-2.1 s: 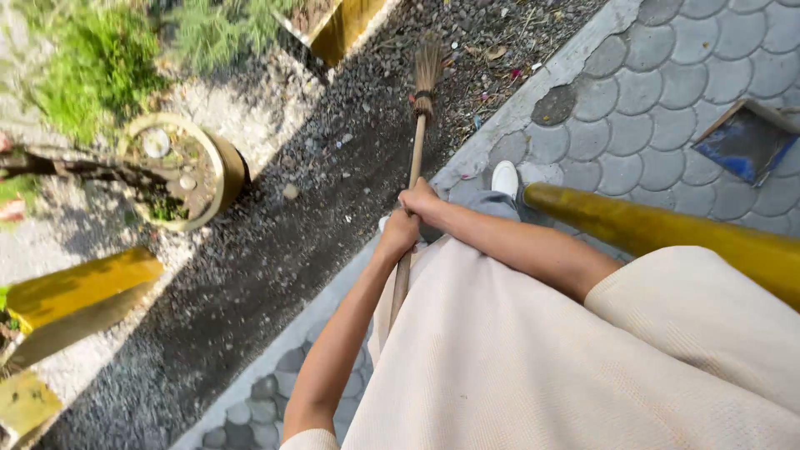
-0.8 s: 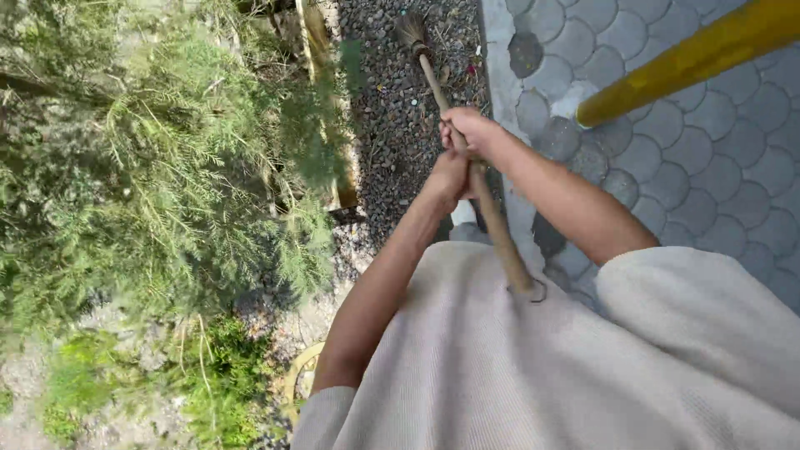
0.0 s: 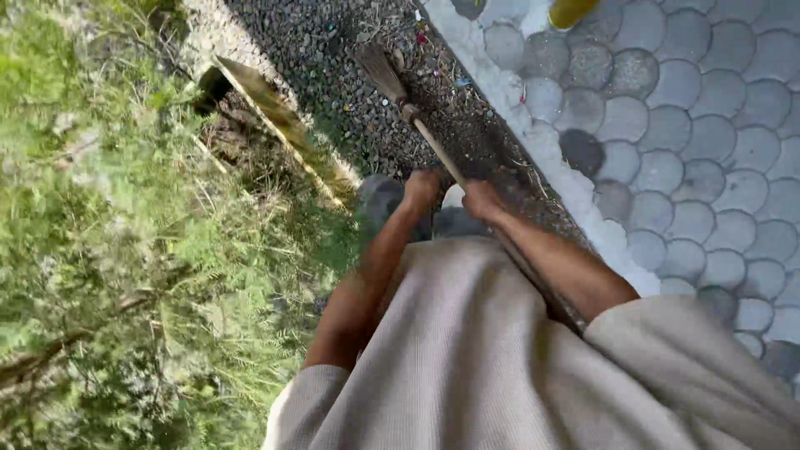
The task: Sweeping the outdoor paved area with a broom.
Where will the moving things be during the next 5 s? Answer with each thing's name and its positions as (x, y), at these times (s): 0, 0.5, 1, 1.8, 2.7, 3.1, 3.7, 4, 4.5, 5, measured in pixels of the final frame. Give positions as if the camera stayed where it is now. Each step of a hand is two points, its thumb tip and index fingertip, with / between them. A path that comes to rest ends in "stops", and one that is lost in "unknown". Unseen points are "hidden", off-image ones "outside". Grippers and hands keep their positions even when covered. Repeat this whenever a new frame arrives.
stick broom with wooden handle: (428, 138) (427, 164) (364, 128) (347, 110) (389, 168) (329, 89) (364, 144) (351, 121) (339, 143) (428, 203)
left hand: (438, 183)/(431, 183) (444, 219)/(435, 232) (369, 162)/(369, 176) (349, 150)/(351, 171) (382, 222)/(379, 223) (338, 125)/(336, 145) (370, 184)/(365, 193) (354, 157)/(354, 177) (344, 182)/(341, 195) (422, 244)/(415, 254)
right hand: (467, 206)/(474, 205) (390, 260)/(396, 260) (321, 207)/(331, 199) (300, 202)/(320, 190) (322, 239)/(346, 230) (288, 165)/(311, 154) (313, 216)/(330, 203) (298, 204)/(324, 194) (281, 188)/(306, 189) (339, 282)/(371, 274)

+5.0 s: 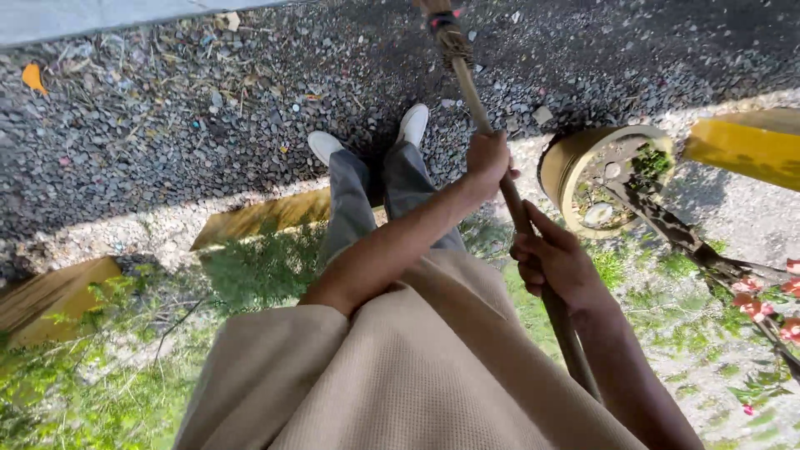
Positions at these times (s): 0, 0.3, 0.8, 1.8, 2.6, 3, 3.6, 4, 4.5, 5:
stick broom with wooden handle: (474, 103) (495, 74) (420, 73) (422, 13) outside (176, 65) (247, 53) outside (77, 71) outside
left hand: (500, 131)/(503, 143) (518, 103)/(519, 125) (448, 107)/(446, 120) (456, 51)/(462, 56) outside/(361, 6) (276, 75)/(268, 81) (349, 78)/(340, 82) outside (184, 68)/(191, 67) outside
right hand: (522, 237)/(524, 202) (526, 169)/(525, 151) (507, 187)/(500, 151) (520, 117)/(508, 80) (341, 59)/(322, 19) (262, 110)/(248, 80) (295, 118)/(274, 80) (220, 9)/outside (139, 83)/(130, 60) outside

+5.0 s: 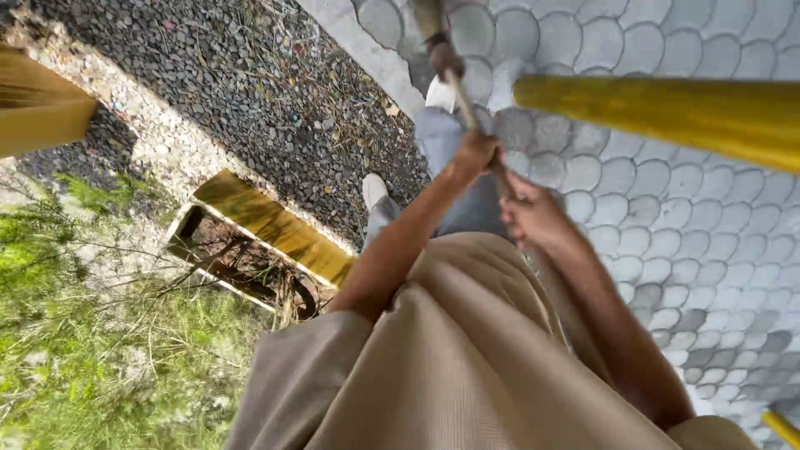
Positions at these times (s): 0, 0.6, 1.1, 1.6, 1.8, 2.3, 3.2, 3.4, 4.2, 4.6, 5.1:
stick broom with wooden handle: (465, 106) outside outside (343, 71) (368, 22) outside (403, 147) (444, 162) (437, 131) (414, 107) outside
left hand: (502, 136)/(499, 138) (303, 1)/(325, 27) outside (368, 39)/(380, 62) outside outside (406, 99)/(415, 128) (443, 123)/(447, 146) (446, 80)/(448, 107) (431, 50)/(428, 84) outside
right hand: (509, 198)/(513, 168) (393, 36)/(387, 32) outside outside outside outside (443, 59)/(439, 69) (464, 99)/(464, 105) (471, 61)/(468, 63) (477, 11)/(468, 20) outside

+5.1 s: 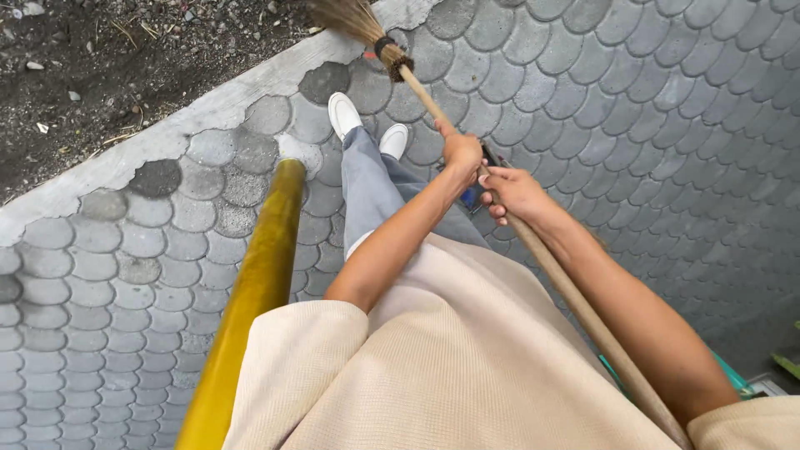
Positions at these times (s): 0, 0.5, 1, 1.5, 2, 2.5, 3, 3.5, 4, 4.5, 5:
stick broom with wooden handle: (430, 105) (265, 94) (339, 44) (208, 39) outside outside outside outside (418, 4) (331, 61) (503, 31)
left hand: (469, 140)/(433, 125) (312, 111)/(298, 107) (393, 95)/(359, 82) (276, 73)/(245, 68) (245, 53)/(217, 46) (353, 24)/(319, 7) (261, 28)/(223, 14) (360, 37)/(352, 38) (460, 65)/(432, 60) (379, 97)/(362, 102) (542, 92)/(506, 88)
right hand: (481, 181)/(475, 171) (348, 164)/(342, 162) (389, 125)/(386, 126) (272, 99)/(271, 104) (254, 94)/(254, 95) (331, 47)/(332, 50) (249, 56)/(246, 59) (345, 39)/(344, 54) (455, 75)/(454, 77) (408, 115)/(397, 113) (543, 117)/(535, 112)

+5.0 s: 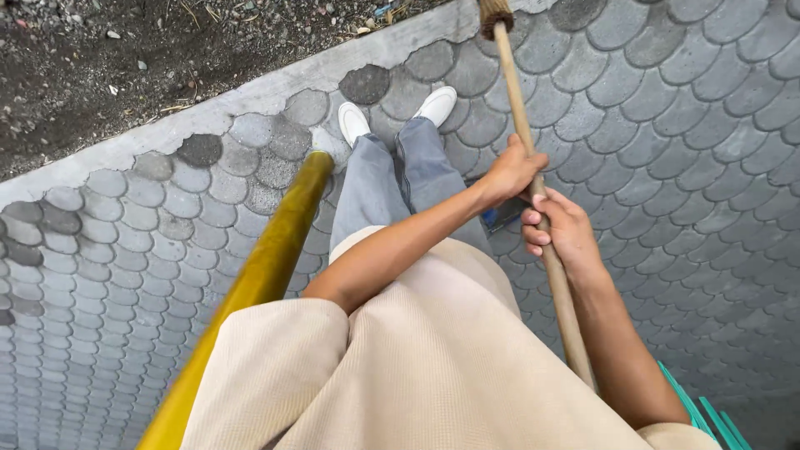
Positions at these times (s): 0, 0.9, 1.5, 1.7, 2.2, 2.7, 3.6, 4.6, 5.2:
stick broom with wooden handle: (515, 98) (382, 104) (444, 107) (351, 104) (439, 104) (355, 124) (445, 78) (468, 67) (289, 62)
left hand: (547, 161)/(518, 145) (434, 155)/(414, 140) (489, 140)/(460, 120) (401, 132)/(382, 122) (478, 129)/(449, 86) (395, 157)/(383, 141) (476, 122)/(451, 92) (506, 112)/(479, 91) (338, 103)/(317, 94)
right hand: (532, 196)/(528, 186) (423, 209)/(421, 192) (454, 217)/(465, 190) (395, 217)/(397, 191) (448, 217)/(454, 187) (398, 212)/(407, 191) (475, 164)/(480, 151) (495, 171)/(496, 157) (329, 143)/(331, 130)

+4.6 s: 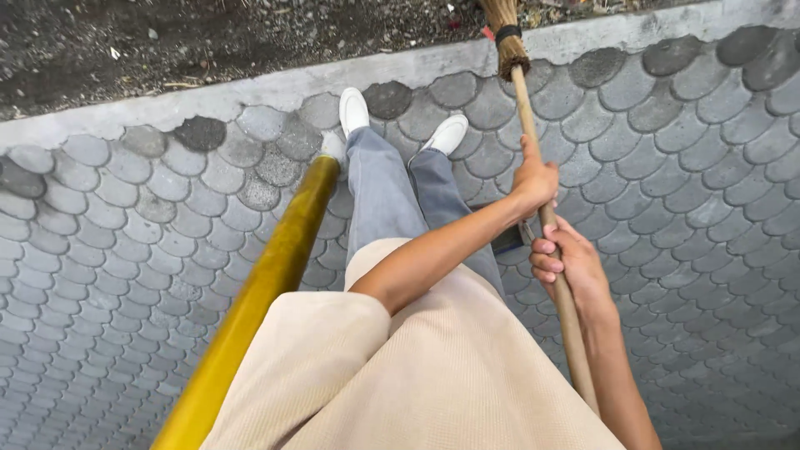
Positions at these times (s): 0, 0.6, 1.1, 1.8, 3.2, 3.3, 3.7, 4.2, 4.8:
stick broom with wooden handle: (526, 117) (344, 75) (276, 79) (296, 84) (596, 67) (657, 55) outside outside (719, 16)
left hand: (548, 163)/(522, 137) (382, 122)/(360, 108) (326, 126)/(304, 112) (345, 128)/(319, 113) (587, 129)/(571, 122) (638, 120)/(621, 111) (519, 60)/(506, 55) (636, 68)/(623, 60) (694, 99)/(668, 92)
right hand: (546, 225)/(545, 210) (379, 165)/(378, 152) (314, 180)/(322, 155) (338, 181)/(347, 160) (621, 174)/(611, 159) (675, 161)/(664, 145) (577, 102)/(565, 83) (681, 111)/(669, 95) (738, 129)/(721, 114)

